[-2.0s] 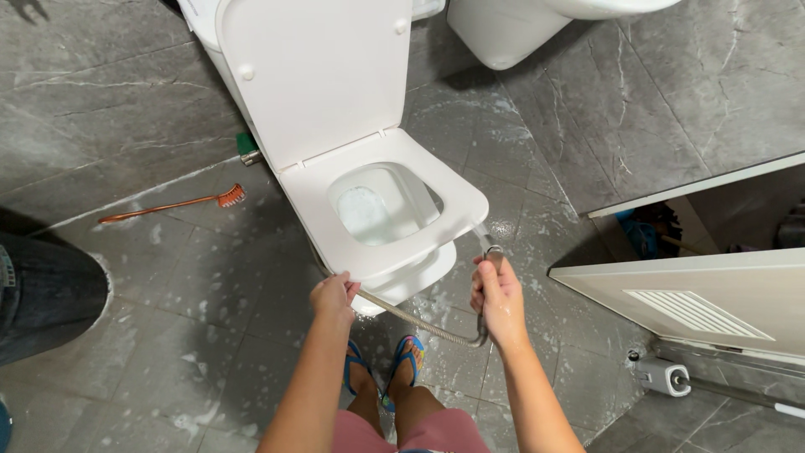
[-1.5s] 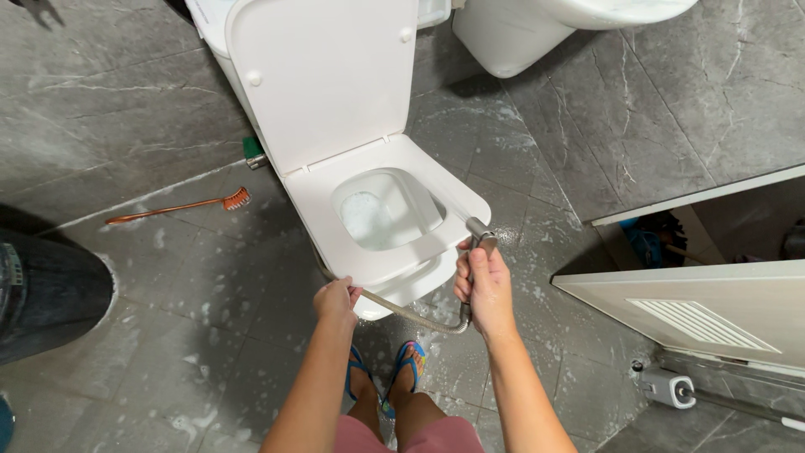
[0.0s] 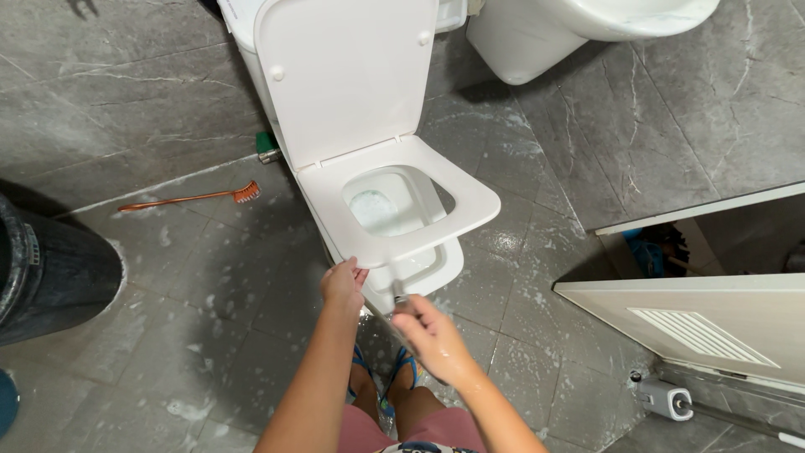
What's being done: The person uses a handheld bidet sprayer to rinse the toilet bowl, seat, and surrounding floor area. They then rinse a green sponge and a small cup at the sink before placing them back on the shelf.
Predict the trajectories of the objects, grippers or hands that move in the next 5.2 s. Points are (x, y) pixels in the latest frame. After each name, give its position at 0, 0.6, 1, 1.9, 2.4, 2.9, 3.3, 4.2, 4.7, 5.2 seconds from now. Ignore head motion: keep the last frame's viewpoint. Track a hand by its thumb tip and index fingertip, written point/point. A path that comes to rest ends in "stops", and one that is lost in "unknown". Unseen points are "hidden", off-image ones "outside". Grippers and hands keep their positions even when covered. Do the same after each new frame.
metal handheld bidet sprayer: (402, 303) (459, 237) (391, 259) (338, 236) (356, 210) (369, 184) (432, 159) (449, 153) (363, 186) (386, 215)
white toilet seat: (398, 200) (397, 200) (400, 201) (385, 119) (382, 120) (377, 118) (379, 118) (377, 121) (372, 119) (361, 95)
left hand: (353, 259)/(350, 260) (353, 259)/(351, 260) (352, 259)/(351, 259) (302, 122)/(294, 110) (296, 134)/(304, 106) (293, 134)/(298, 107) (296, 137)/(299, 108) (303, 116)/(302, 105) (302, 113)/(296, 107) (278, 60)/(273, 56)
right hand: (397, 318)/(392, 307) (450, 249)/(447, 241) (388, 276)/(379, 273) (330, 263)/(335, 239) (348, 234)/(350, 214) (355, 205)/(358, 194) (423, 171)/(419, 168) (449, 161)/(425, 165) (357, 196)/(348, 199) (388, 224)/(379, 226)

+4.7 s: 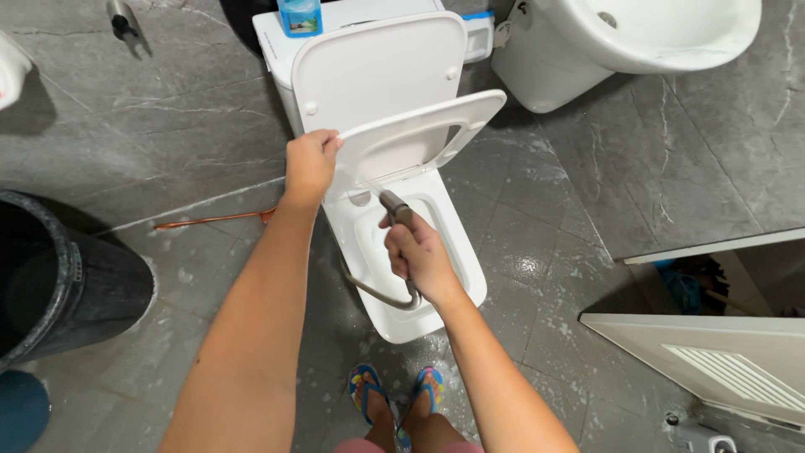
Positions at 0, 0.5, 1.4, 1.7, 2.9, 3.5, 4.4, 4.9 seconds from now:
metal handheld bidet sprayer: (400, 214) (419, 239) (518, 173) (506, 161) (390, 265) (420, 247) (500, 243) (486, 218)
white toilet seat: (407, 146) (395, 123) (386, 118) (393, 114) stops
left hand: (339, 140)/(334, 133) (317, 89)/(313, 84) (299, 77)/(293, 81) (312, 128)/(308, 139) (360, 274)/(387, 299) (399, 269)/(424, 260) (387, 271)/(382, 270) (395, 201)/(390, 178)
right hand: (394, 223)/(384, 226) (420, 248)/(411, 249) (518, 174)/(497, 179) (505, 173)/(479, 175) (387, 279)/(379, 279) (408, 257)/(404, 252) (516, 244)/(488, 244) (501, 223)/(474, 223)

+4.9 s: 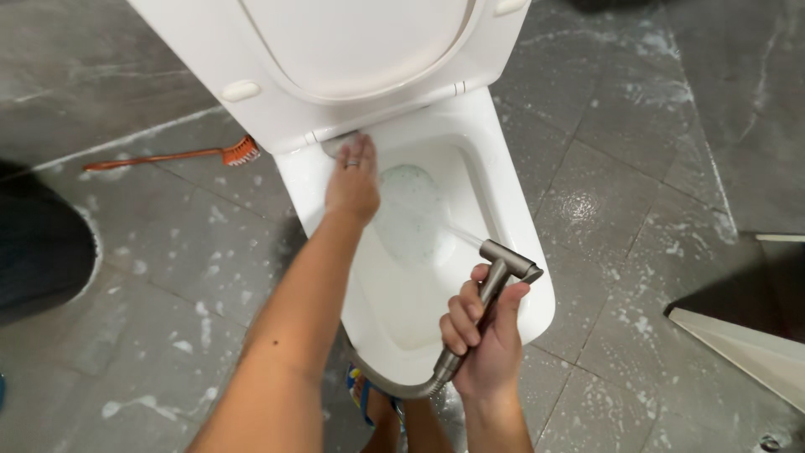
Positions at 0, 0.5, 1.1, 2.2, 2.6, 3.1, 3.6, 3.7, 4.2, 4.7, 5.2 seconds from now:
metal handheld bidet sprayer: (502, 271) (432, 273) (392, 257) (407, 247) (401, 251) (388, 251) (383, 247) (365, 228) outside outside outside
white toilet seat: (358, 50) (358, 50) (358, 50) (358, 50) (358, 50) (358, 50) (358, 50) (358, 50) (241, 33) (355, 36) (293, 52)
white toilet lid: (358, 35) (358, 35) (358, 35) (358, 35) (358, 35) (358, 35) (358, 35) (358, 35) (250, 40) (372, 31) (320, 53)
left hand: (375, 178)/(369, 142) (356, 194)/(343, 165) (353, 174)/(353, 178) (381, 161)/(316, 176) (376, 155)/(310, 173) (364, 182)/(300, 186) (363, 171)/(289, 174) (363, 174)/(289, 176) (367, 183)/(286, 179) (363, 181)/(283, 177) (323, 187)/(287, 183)
right hand: (530, 287)/(478, 276) (431, 291)/(406, 281) (383, 280)/(373, 270) (400, 268)/(389, 260) (392, 272)/(386, 260) (381, 269)/(374, 264) (370, 270)/(370, 258) (351, 251)/(357, 233) outside outside outside

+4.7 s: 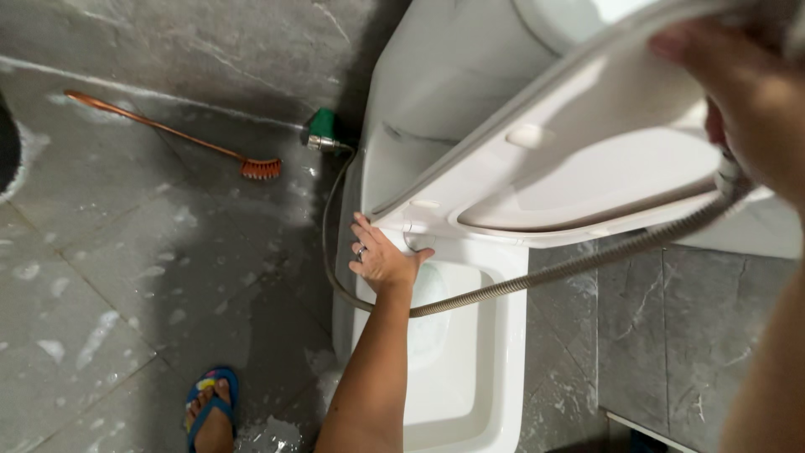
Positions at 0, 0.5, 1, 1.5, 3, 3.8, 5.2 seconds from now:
metal handheld bidet sprayer: (742, 157) (744, 184) (650, 303) (548, 361) (591, 373) outside outside
white toilet seat: (572, 170) (591, 177) (585, 233) stops
white toilet lid: (585, 174) (602, 185) (590, 227) stops
left hand: (435, 254)/(356, 217) (395, 244)/(361, 225) (392, 240)/(343, 207) (434, 189)/(411, 176) (410, 320)/(406, 321) (337, 430)/(346, 430) outside
right hand: (676, 53)/(663, 88) (679, 83)/(665, 89) (643, 298)/(614, 283) (577, 377)/(528, 357) (618, 397)/(566, 366) outside outside

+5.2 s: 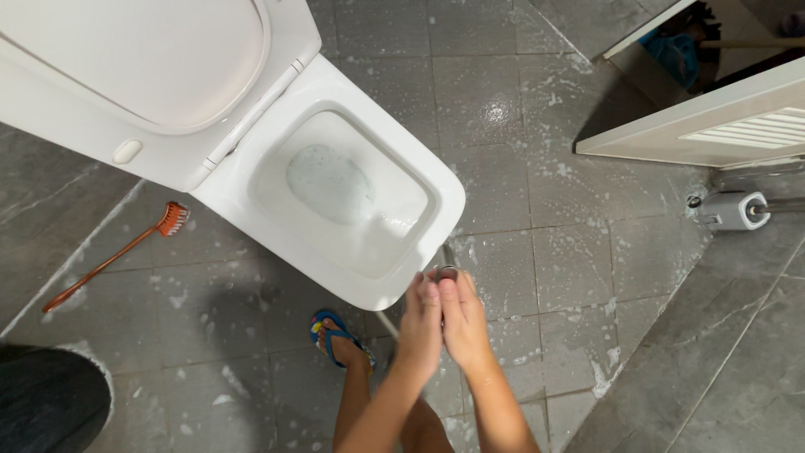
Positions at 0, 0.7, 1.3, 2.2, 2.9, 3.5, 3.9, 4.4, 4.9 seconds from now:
metal handheld bidet sprayer: (445, 273) (441, 275) (431, 256) (365, 272) (353, 266) (393, 308) (325, 330) (428, 237) (352, 263)
left hand: (431, 288)/(431, 279) (427, 282)/(423, 325) (415, 262)/(412, 292) (339, 294)/(348, 301) (329, 304)/(332, 308) (331, 308)/(337, 311) (288, 217)/(306, 214) (146, 220)/(124, 187) outside
right hand: (446, 281)/(434, 277) (494, 207)/(478, 231) (447, 209)/(435, 196) (375, 290)/(371, 274) (363, 283)/(364, 268) (394, 320)/(383, 325) (332, 347)/(319, 345) (447, 252)/(408, 249) (359, 275)/(334, 280)

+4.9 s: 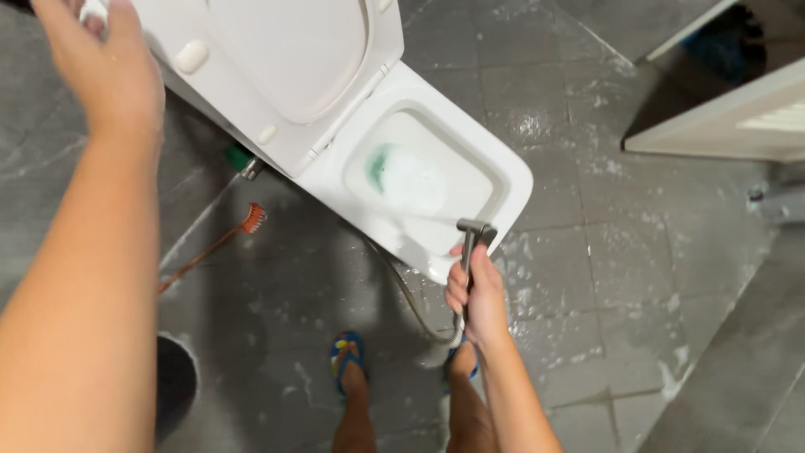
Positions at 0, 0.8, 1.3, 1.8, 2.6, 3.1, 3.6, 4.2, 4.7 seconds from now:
metal handheld bidet sprayer: (473, 239) (514, 415) (551, 449) (646, 375) (607, 275) (496, 388) (495, 343) (437, 309) (392, 409)
white toilet seat: (292, 58) (440, 176) (472, 198) (510, 226) (510, 226) (510, 226) hidden hidden hidden
white toilet lid: (294, 50) (418, 151) (455, 194) (472, 188) (489, 97) (492, 155) (462, 178) (459, 200) (459, 200)
left hand: (124, 16)/outside (411, 246)/(412, 209) (487, 327)/(493, 293) (456, 300)/(469, 271) (381, 186)/(364, 179) (429, 239)/(438, 198) (489, 297)/(498, 280) (353, 224)/(358, 200) (296, 272)/(301, 257)
right hand: (482, 248)/(456, 256) (511, 437)/(495, 416) outside/(525, 451) (661, 402)/(611, 377) (626, 305)/(564, 286) (506, 428)/(480, 395) (505, 381)/(484, 364) (441, 341)/(420, 335) (396, 444)/(392, 432)

